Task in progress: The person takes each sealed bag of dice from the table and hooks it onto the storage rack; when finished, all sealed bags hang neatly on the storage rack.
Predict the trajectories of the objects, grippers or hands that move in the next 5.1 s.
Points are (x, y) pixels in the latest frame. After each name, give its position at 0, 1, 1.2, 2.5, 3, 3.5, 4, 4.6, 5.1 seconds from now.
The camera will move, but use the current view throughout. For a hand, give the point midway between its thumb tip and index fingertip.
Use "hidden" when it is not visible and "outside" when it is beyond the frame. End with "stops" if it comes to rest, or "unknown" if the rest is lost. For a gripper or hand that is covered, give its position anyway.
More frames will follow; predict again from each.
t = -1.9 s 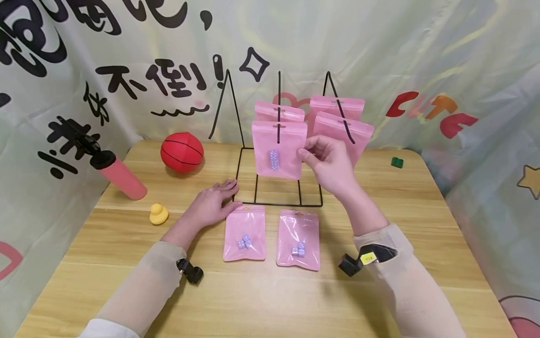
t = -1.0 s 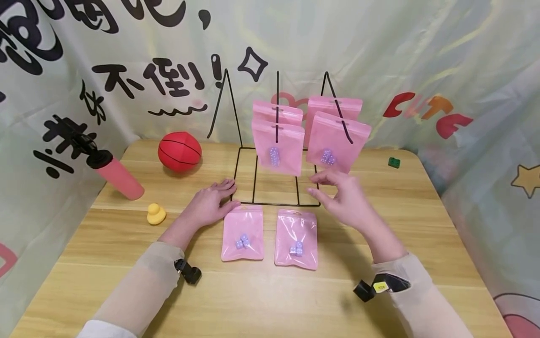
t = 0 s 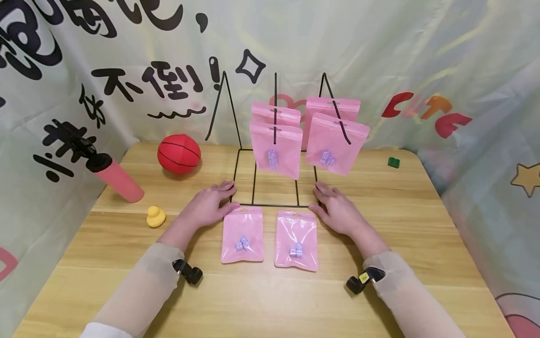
pink sealed bag of dice: (243, 236) (243, 236) (243, 236) (243, 228) (241, 208) (224, 189) (210, 174) (209, 164) (215, 157)
left hand: (241, 197) (230, 210) (228, 220) (232, 222) (227, 208) (207, 189) (190, 173) (191, 162) (198, 152)

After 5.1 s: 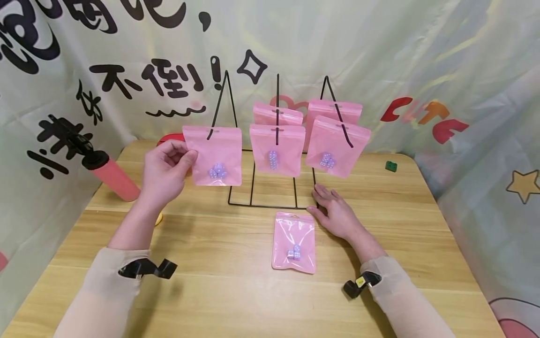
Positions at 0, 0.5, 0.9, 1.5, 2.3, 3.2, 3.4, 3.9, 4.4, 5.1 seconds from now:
pink sealed bag of dice: (215, 157) (220, 137) (224, 130) (229, 127) stops
pink sealed bag of dice: (294, 242) (294, 242) (294, 242) (294, 242) (294, 242) (294, 242) (294, 242) (295, 242) (293, 238) (288, 223)
left hand: (198, 152) (204, 134) (207, 129) (203, 134) (239, 199) (278, 232) (280, 235) (283, 239) (282, 236) (274, 223)

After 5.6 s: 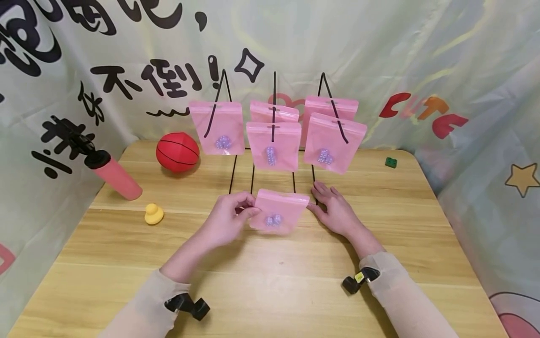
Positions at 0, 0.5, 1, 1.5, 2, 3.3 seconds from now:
pink sealed bag of dice: (278, 211) (265, 198) (242, 181) (216, 165) (210, 160) (216, 138)
left hand: (263, 212) (248, 201) (223, 185) (201, 170) (194, 164) (202, 140)

